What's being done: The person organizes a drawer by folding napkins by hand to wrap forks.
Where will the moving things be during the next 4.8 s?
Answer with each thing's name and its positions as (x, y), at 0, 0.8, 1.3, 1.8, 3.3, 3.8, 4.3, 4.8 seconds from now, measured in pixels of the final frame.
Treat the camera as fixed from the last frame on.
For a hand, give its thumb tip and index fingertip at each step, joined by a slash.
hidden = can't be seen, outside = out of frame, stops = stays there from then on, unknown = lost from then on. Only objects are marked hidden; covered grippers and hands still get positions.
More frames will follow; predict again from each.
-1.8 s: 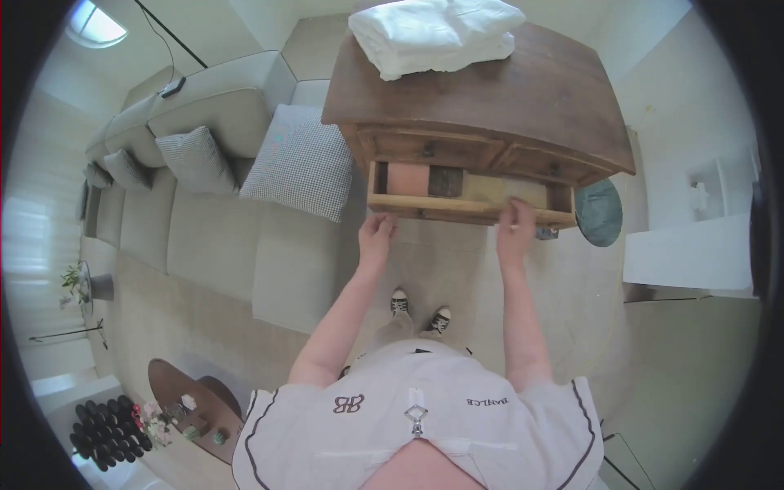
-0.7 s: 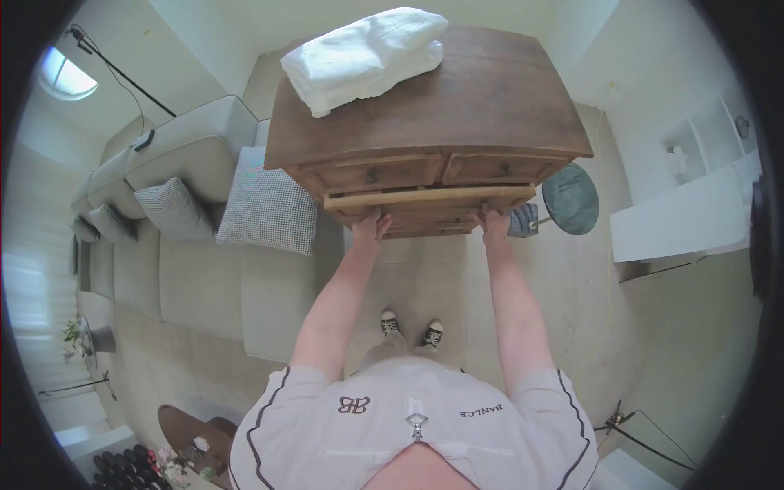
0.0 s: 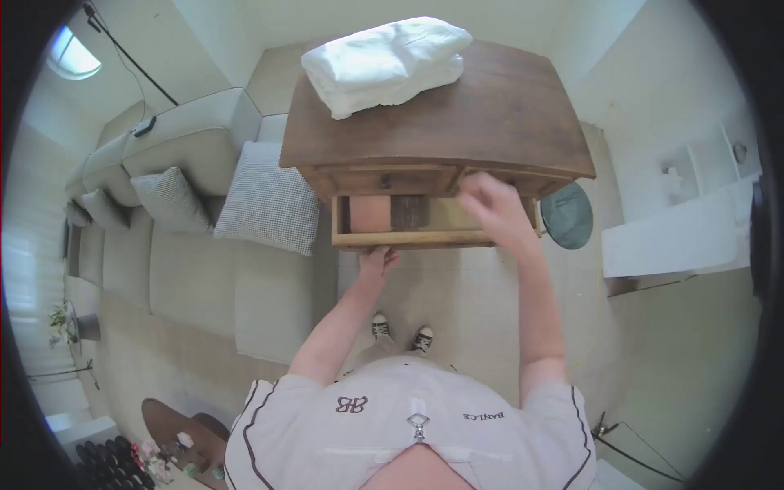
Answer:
wide wooden drawer: (431, 227) (275, 255) stops
white satin cloth: (383, 64) (379, 113) (375, 98) (385, 110) (248, 309) (262, 308) (260, 310) (222, 390)
houndstooth cushion: (268, 200) (268, 200) (268, 200) (268, 200) (268, 200) (268, 200) (268, 200) (273, 178)
left hand: (387, 245)/(381, 242) (350, 203)/(353, 192) (372, 155)/(369, 157) (354, 129)/(337, 128) (215, 361)/(215, 357) (242, 355)/(240, 353) (242, 355)/(238, 356) (220, 410)/(219, 408)
right hand: (464, 200)/(466, 206) (358, 158)/(355, 124) (384, 50)/(408, 58) (369, 76)/(399, 80) (246, 233)/(250, 242) (257, 248)/(264, 257) (261, 244)/(268, 245) (284, 196)/(280, 194)

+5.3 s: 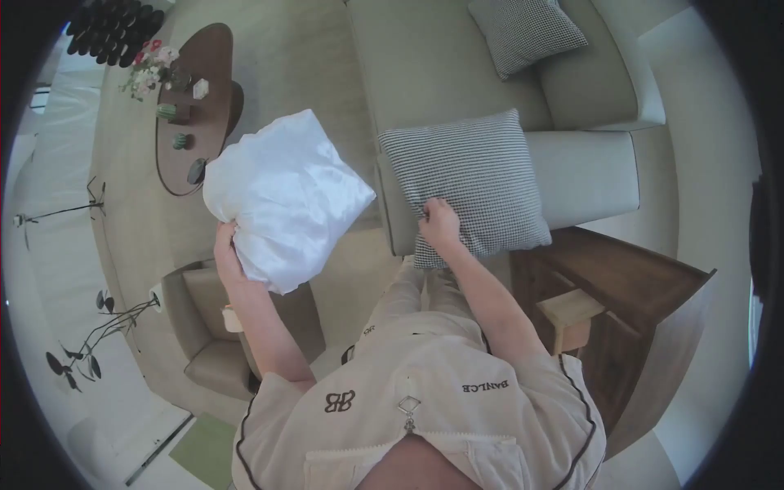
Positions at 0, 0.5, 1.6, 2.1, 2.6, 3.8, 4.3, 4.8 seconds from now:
white satin cloth: (287, 198) (386, 211) (468, 197) (466, 196) (464, 197) (468, 199) (474, 197) (482, 207)
houndstooth cushion: (466, 186) (474, 129) stops
left hand: (239, 223)/(239, 213) (318, 214)/(308, 230) (467, 208)/(464, 180) (414, 176)/(400, 159) (395, 175)/(394, 176) (407, 201)/(403, 199) (469, 239)/(470, 202) (465, 202)/(476, 201)
right hand: (430, 219)/(430, 213) (482, 188)/(452, 187) (486, 196)/(498, 174) (493, 192)/(504, 172) (495, 192)/(506, 174) (532, 217)/(535, 221) (532, 193)/(525, 190) (528, 232)/(522, 212)

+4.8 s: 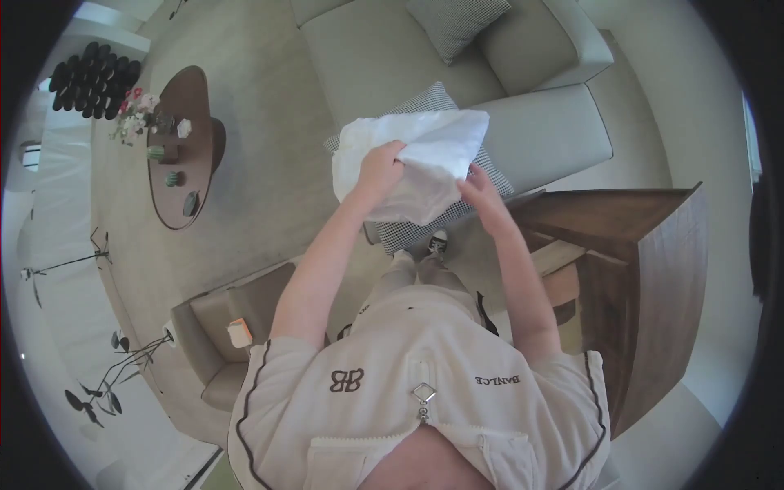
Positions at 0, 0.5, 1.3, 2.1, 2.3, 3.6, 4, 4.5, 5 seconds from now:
white satin cloth: (412, 163) (416, 161) (407, 111) (578, 192) (628, 248) (672, 408) (670, 375) (671, 370) (666, 333)
houndstooth cushion: (429, 220) (429, 220) (429, 220) (429, 220) (429, 220) (429, 220) (429, 220) (429, 220) (450, 197)
left hand: (394, 161)/(406, 159) (437, 219)/(429, 179) (395, 92)/(389, 85) (564, 101)/(558, 76) (668, 184)/(665, 166) unknown
right hand: (458, 173)/(461, 163) (459, 181)/(454, 171) (457, 169)/(452, 170) (589, 286)/(582, 256) (616, 319)/(615, 285) (647, 411)/(656, 390) (645, 399)/(648, 380) (667, 392)/(676, 380) (655, 354)/(664, 342)

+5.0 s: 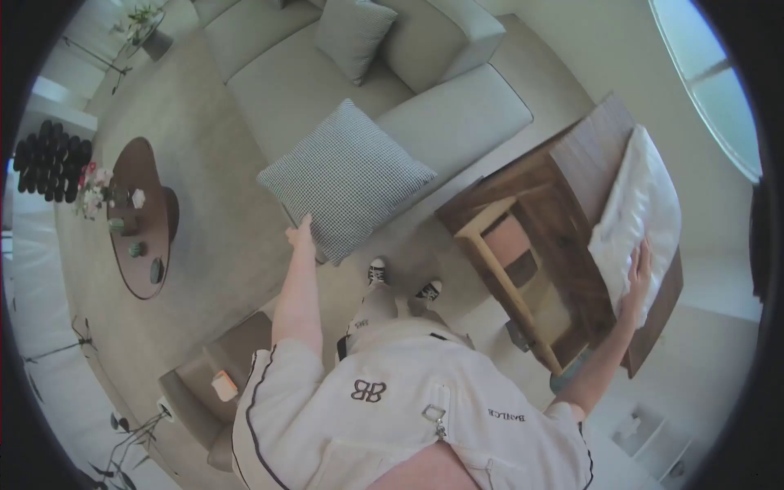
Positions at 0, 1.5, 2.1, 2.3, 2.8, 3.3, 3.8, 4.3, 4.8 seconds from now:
white satin cloth: (637, 220) (641, 212) (667, 267) (665, 266) (675, 276) (657, 253) (646, 241) (649, 249) (658, 244)
houndstooth cushion: (344, 179) (458, 127) (514, 159) stops
left hand: (309, 214)/(292, 225) (432, 157)/(417, 157) (625, 248)/(619, 228) (626, 273)/(628, 225) (646, 259)/(644, 257) (641, 231)/(626, 218) (636, 235)/(628, 213) (628, 227)/(622, 218) (633, 229)/(630, 216)
right hand: (637, 249)/(642, 233) (637, 237)/(641, 225) (677, 308)/(675, 291) (640, 319)/(666, 298) (672, 307)/(669, 305) (674, 280)/(666, 273) (679, 226)/(673, 228) (640, 273)/(638, 266) (694, 233)/(691, 224)

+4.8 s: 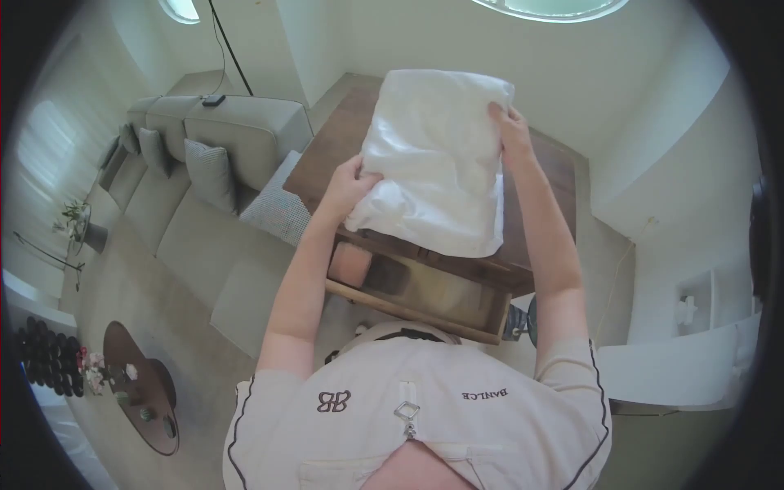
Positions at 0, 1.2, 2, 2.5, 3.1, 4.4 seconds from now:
white satin cloth: (435, 159) (431, 177) (426, 191) (434, 186) (426, 189) (457, 170)
left hand: (381, 175)/(381, 167) (370, 174)/(365, 170) (323, 174)/(310, 164) (368, 216)/(369, 208) (377, 181)/(378, 176) (412, 141)/(419, 110)
right hand: (484, 109)/(482, 106) (488, 147)/(493, 149) (546, 173)/(553, 161) (364, 182)/(375, 156) (430, 123)/(412, 132) (450, 195)/(487, 160)

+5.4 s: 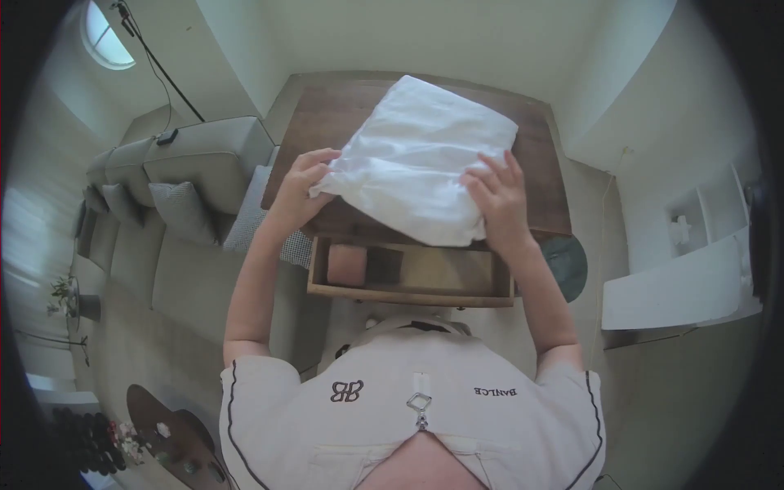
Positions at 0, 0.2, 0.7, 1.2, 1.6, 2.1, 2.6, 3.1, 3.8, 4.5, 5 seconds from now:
white satin cloth: (423, 159) (441, 159) (442, 156) (439, 149) (435, 148) (440, 143) (435, 138) (436, 132) (434, 134) (440, 129) (441, 125)
left hand: (346, 186)/(346, 179) (371, 204)/(380, 197) (394, 202)/(384, 202) (421, 204)/(423, 177) (420, 202)/(409, 184) (424, 173)/(399, 185) (429, 185)/(419, 163) (432, 145)/(408, 162) (432, 166)/(417, 149) (429, 133)/(413, 132) (429, 107)/(414, 121)
right hand: (464, 191)/(464, 182) (523, 203)/(509, 179) (446, 212)/(435, 200) (438, 186)/(451, 199) (471, 183)/(475, 179) (443, 196)/(458, 186) (439, 167)/(467, 176) (451, 178)/(450, 150) (444, 155)/(467, 159) (446, 152)/(460, 141) (449, 154)/(450, 113)

